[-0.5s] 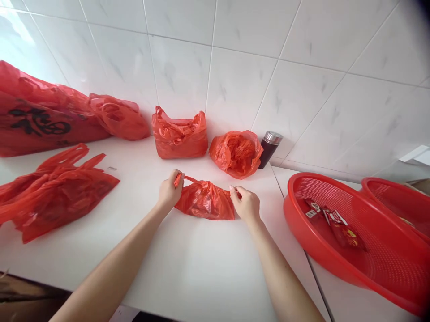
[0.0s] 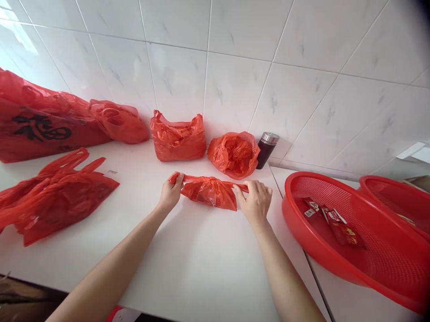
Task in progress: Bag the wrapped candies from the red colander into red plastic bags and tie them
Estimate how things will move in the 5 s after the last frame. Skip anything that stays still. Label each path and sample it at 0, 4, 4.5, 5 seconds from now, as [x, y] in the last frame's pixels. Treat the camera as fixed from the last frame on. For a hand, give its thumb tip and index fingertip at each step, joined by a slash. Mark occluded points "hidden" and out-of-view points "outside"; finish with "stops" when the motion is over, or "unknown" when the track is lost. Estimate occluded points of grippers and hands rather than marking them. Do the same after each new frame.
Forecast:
small knotted red bag of candies: [210, 192] hidden outside outside
right hand: [238, 186]/[242, 188] outside/[50, 300] outside/[49, 301] outside

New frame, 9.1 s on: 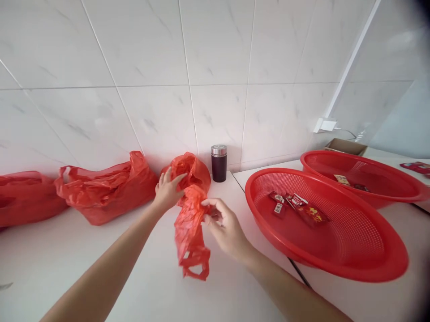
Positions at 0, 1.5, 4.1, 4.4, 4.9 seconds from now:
thin red plastic bag: [192, 228] [189, 264] [211, 321] outside outside
red candy packet with white rectangular label: [278, 206] [278, 206] [246, 194] [200, 286] [200, 286]
red candy packet with round white label: hidden hidden hidden [259, 230] [260, 212]
left hand: [185, 188]/[183, 176] [144, 245]/[135, 236] [173, 278]/[188, 254] [172, 282]/[185, 251] [168, 286]/[181, 250]
right hand: [205, 217]/[201, 206] [228, 271]/[208, 247] [244, 222]/[242, 218] [199, 312]/[202, 285] [253, 219]/[255, 195]

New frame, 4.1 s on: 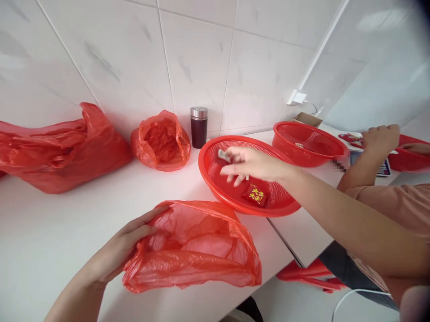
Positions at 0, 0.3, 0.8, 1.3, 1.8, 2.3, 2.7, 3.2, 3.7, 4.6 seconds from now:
thin red plastic bag: [195, 246] [191, 248] [188, 256] [189, 252] [188, 254] [184, 252] [185, 254] [186, 254] [185, 257] [184, 258]
red candy packet with white rectangular label: [224, 156] [183, 229] stops
red candy packet with round white label: hidden [237, 175] [237, 165] [237, 158] [190, 248] stops
red candy packet with white heart label: hidden [229, 165] [229, 165] [229, 165] [229, 165] [222, 174] [218, 178] [226, 181] [169, 259] [169, 259]
small red wrapped candy: hidden hidden hidden [240, 176] [240, 176] [240, 176] [240, 176] [240, 176] [240, 176] [191, 203]
left hand: [159, 223]/[171, 206] [158, 226]/[168, 204] [155, 229]/[164, 204] [155, 226]/[163, 202] [151, 231]/[161, 200] [151, 227]/[159, 201] [150, 229]/[160, 201] stops
right hand: [224, 172]/[222, 171] [187, 236]/[188, 221] [229, 177]/[232, 159] [225, 153]/[225, 152] [177, 224]/[168, 226] [234, 189]/[226, 183] [254, 145]/[245, 162] [217, 178]/[219, 176] [185, 202]/[176, 204] [185, 214]/[185, 207]

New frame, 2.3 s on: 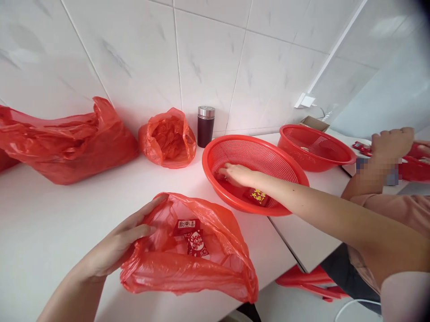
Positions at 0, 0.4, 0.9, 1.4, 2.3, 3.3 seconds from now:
red candy packet with white heart label: [230, 173] [225, 178] [232, 181] [176, 253] stops
small red wrapped candy: [246, 177] [246, 177] [246, 177] [246, 177] [201, 200] hidden
red candy packet with yellow characters: [258, 195] [258, 195] [258, 195] hidden hidden [240, 170]
right hand: [240, 189]/[232, 183] [263, 146]/[253, 163] [224, 178]/[225, 175] [193, 198]/[185, 200] [194, 210]/[194, 203] [246, 163]/[249, 159]

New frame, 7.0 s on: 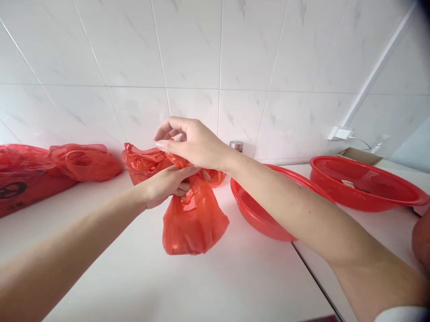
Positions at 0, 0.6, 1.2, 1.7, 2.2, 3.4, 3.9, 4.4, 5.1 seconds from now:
thin red plastic bag: [193, 219] [187, 213] [184, 242] [179, 235] [183, 236] [184, 228] [192, 233] [184, 225] [167, 215]
right hand: [162, 146]/[163, 147] [190, 184]/[186, 180] [180, 203]/[173, 199] [207, 200]/[214, 210] [189, 225]/[197, 217] [194, 228]/[194, 219] [205, 211]/[206, 210] [210, 206]/[212, 207] [207, 208]/[210, 203]

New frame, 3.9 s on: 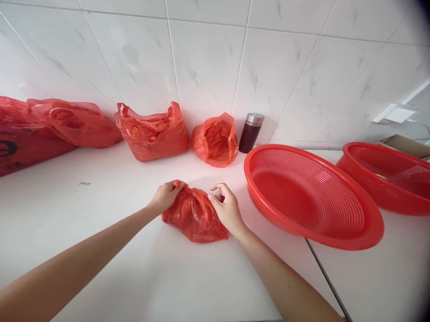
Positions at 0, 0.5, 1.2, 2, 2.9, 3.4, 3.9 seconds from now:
thin red plastic bag: [195, 215] [187, 207] [167, 196] [194, 196] [8, 188] outside outside
left hand: [185, 183]/[186, 188] [158, 169]/[154, 179] [174, 176]/[168, 187] [187, 188]/[190, 189] outside/[45, 162] unknown
right hand: [211, 194]/[212, 194] [218, 190]/[220, 191] [214, 192]/[217, 186] [199, 205]/[194, 188] [199, 206]/[199, 206] [195, 213]/[197, 211] [194, 218]/[199, 214]

